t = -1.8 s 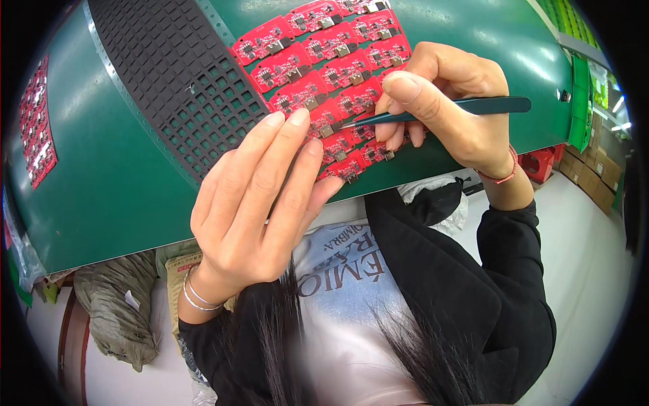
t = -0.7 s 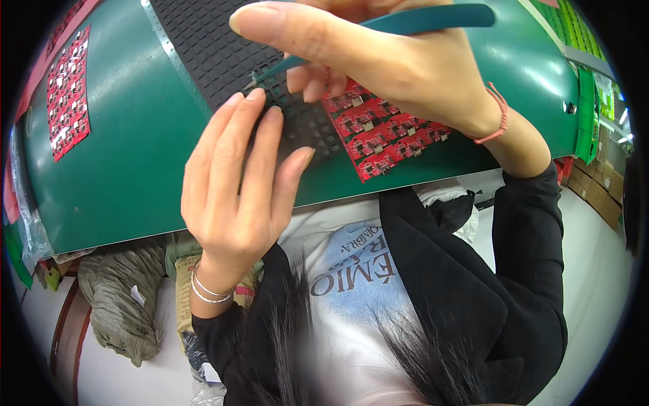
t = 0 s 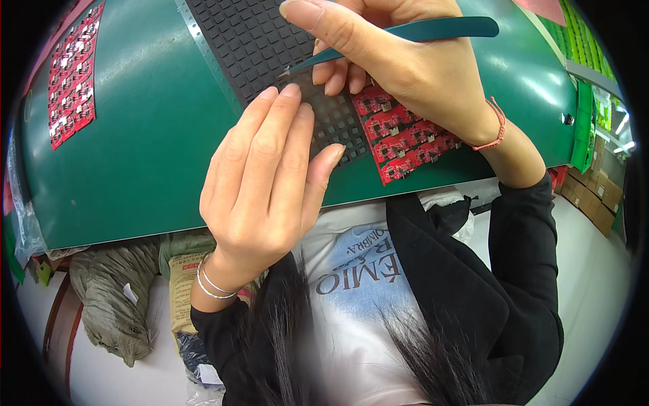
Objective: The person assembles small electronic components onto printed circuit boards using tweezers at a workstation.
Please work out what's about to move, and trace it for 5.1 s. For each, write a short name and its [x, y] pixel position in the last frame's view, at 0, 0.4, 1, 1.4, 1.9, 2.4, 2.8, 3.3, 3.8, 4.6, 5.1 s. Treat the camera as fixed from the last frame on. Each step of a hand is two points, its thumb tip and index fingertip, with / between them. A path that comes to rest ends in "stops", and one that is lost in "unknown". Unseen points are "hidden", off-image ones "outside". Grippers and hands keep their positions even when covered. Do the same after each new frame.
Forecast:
teal tweezers: [396, 33] [399, 36] [411, 42] [398, 46] [490, 66] [511, 118] [512, 114] [508, 113] [513, 87] [444, 16] [435, 14]
small black foam pad: hidden hidden hidden [287, 77] [411, 70] [446, 115] [449, 114] [441, 114] hidden hidden hidden
left hand: [322, 139]/[299, 110] [322, 139]/[298, 110] [308, 138]/[300, 111] [304, 139]/[296, 112] [316, 137]/[310, 112] [423, 159]/[422, 132] [415, 154]/[415, 126] [418, 155]/[420, 122] [431, 183]/[409, 107] [349, 122]/[331, 81] [338, 121]/[330, 80]
right hand: [291, 22]/[330, 59] [302, 23]/[322, 51] [318, 4]/[345, 63] [291, 31]/[319, 63] [448, 20]/[443, 57] [483, 91]/[473, 112] [481, 88]/[474, 111] [472, 88]/[471, 109] [514, 44]/[494, 84] outside/[384, 30] outside/[380, 35]

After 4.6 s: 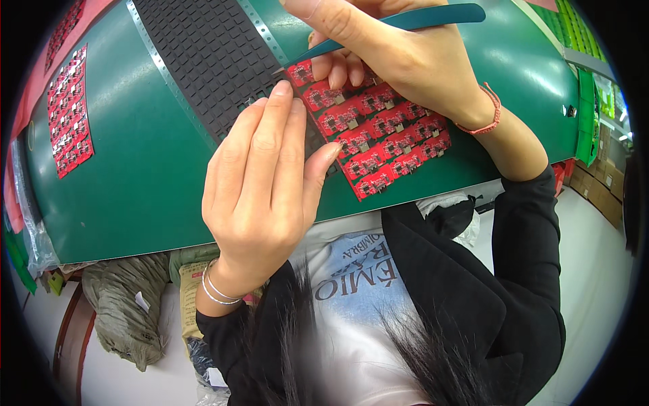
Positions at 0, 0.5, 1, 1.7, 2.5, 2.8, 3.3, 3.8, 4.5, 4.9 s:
teal tweezers: [387, 23] [376, 24] [346, 23] [506, 88] [501, 80] [493, 53] [371, 27] [365, 28] [498, 78] [506, 100]
small black foam pad: hidden [270, 74] [263, 73] [439, 88] hidden hidden hidden hidden hidden hidden
small black foam pad: hidden hidden hidden hidden hidden hidden hidden [257, 77] [437, 92] [443, 106]
left hand: [317, 143]/[292, 107] [307, 143]/[291, 105] [313, 145]/[294, 105] [417, 140]/[425, 105] [410, 133]/[426, 93] [407, 151]/[403, 88] [295, 136]/[278, 113] [293, 134]/[276, 114] [395, 170]/[386, 123] [416, 158]/[428, 119]
right hand: outside/[327, 52] [282, 10]/[324, 58] outside/[318, 25] [479, 56]/[479, 81] [464, 54]/[470, 76] [456, 3]/[467, 43] [269, 25]/[324, 63] [264, 27]/[315, 59] [489, 34]/[481, 68] [481, 78]/[483, 96]

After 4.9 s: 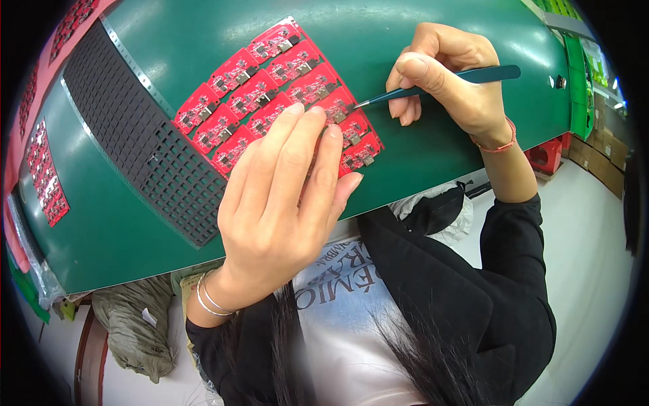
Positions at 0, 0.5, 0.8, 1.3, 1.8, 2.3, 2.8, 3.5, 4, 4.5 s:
teal tweezers: [446, 80] [447, 83] [439, 78] [177, 76] [161, 94] [158, 89] [429, 113] [455, 116] [448, 117] [180, 100]
small black foam pad: hidden hidden hidden hidden [125, 171] [116, 174] [346, 141] [363, 139] hidden hidden
left hand: [336, 174]/[334, 129] [338, 173]/[336, 125] [354, 178]/[340, 115] [187, 183]/[164, 166] [186, 182]/[165, 167] [189, 181]/[165, 168] [331, 219]/[326, 196] [337, 181]/[333, 158] [339, 177]/[343, 148] [192, 196]/[165, 177]
right hand: [400, 60]/[415, 81] [391, 67]/[404, 85] [386, 56]/[402, 80] [101, 143]/[163, 113] [104, 134]/[156, 134] [99, 119]/[146, 123] [401, 81]/[409, 108] [398, 99]/[420, 124] [388, 101]/[411, 124] [98, 156]/[173, 132]

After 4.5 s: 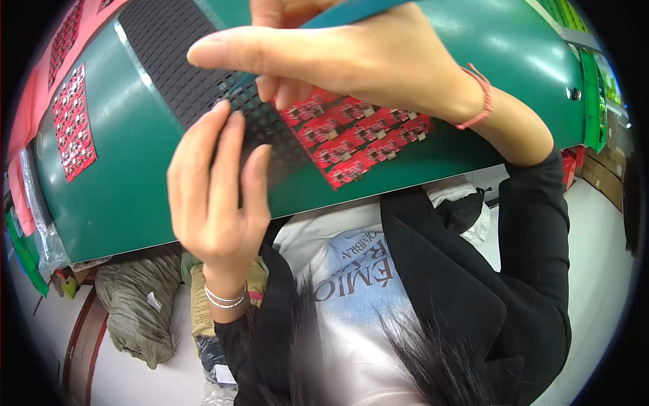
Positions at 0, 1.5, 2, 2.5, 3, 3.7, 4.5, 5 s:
teal tweezers: [324, 22] [474, 115] [473, 118] [470, 105] [258, 40] [259, 44] [248, 51] [455, 133]
small black foam pad: hidden hidden hidden hidden hidden [188, 109] [181, 121] [379, 147]
left hand: [256, 145]/[236, 117] [369, 174]/[369, 138] [367, 163]/[366, 129] [372, 172]/[380, 134] [255, 153]/[232, 128] [259, 152]/[231, 130] [263, 149]/[236, 127] [356, 187]/[346, 166]
right hand: [216, 42]/[293, 53] [439, 98]/[445, 113] [424, 109]/[440, 122] [427, 78]/[440, 103] [174, 61]/[226, 79] [186, 58]/[226, 76] [191, 32]/[233, 56] [425, 116]/[428, 128]

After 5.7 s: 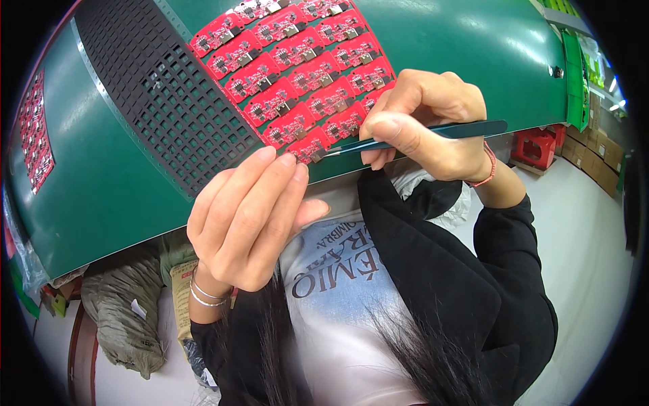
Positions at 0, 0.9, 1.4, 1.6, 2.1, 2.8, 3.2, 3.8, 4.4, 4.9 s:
teal tweezers: [426, 134] [411, 101] [409, 101] [388, 47] [163, 24] [171, 23] [132, 57] [168, 29] [370, 76] [425, 129]
small black foam pad: [321, 153] [304, 128] hidden hidden hidden hidden hidden hidden hidden hidden
small black foam pad: hidden hidden hidden hidden hidden hidden hidden [119, 118] [255, 139] [320, 150]
left hand: [309, 191]/[297, 170] [301, 167]/[283, 143] [307, 166]/[295, 136] [280, 173]/[242, 120] [203, 151]/[167, 130] [203, 146]/[169, 130] [200, 144]/[165, 130] [193, 145]/[164, 133] [234, 177]/[212, 163] [296, 170]/[294, 154]
right hand: [361, 132]/[386, 138] [336, 92]/[367, 108] [325, 93]/[358, 108] [310, 11]/[333, 54] [89, 65]/[140, 75] [105, 66]/[146, 72] [70, 87]/[120, 82] [96, 66]/[143, 75] [283, 21]/[331, 64] [360, 124]/[377, 133]

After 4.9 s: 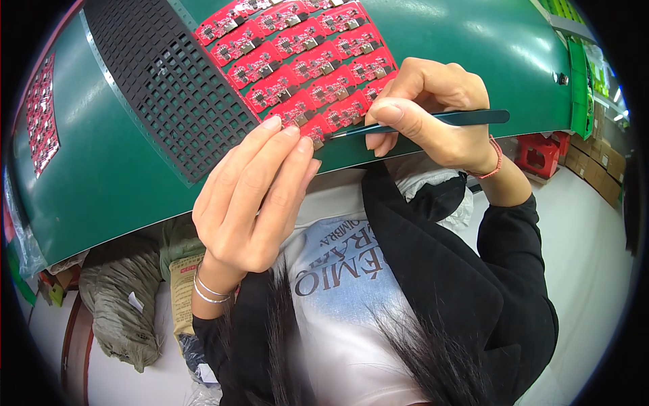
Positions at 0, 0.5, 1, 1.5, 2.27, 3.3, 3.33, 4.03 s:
teal tweezers: [431, 120] [427, 120] [423, 123] [196, 4] [156, 23] [148, 33] [149, 33] [424, 32]
small black foam pad: hidden hidden hidden hidden hidden [108, 117] [108, 117] [316, 79]
left hand: [302, 159]/[302, 142] [300, 160]/[300, 142] [299, 158]/[308, 137] [231, 156]/[215, 130] [178, 138]/[164, 123] [176, 140]/[163, 127] [176, 140]/[163, 126] [227, 160]/[215, 139]
right hand: [368, 112]/[384, 123] [361, 114]/[381, 126] [354, 113]/[378, 126] [106, 18]/[177, 40] [89, 63]/[138, 72] [90, 63]/[139, 72] [90, 63]/[138, 72] outside/[394, 28]

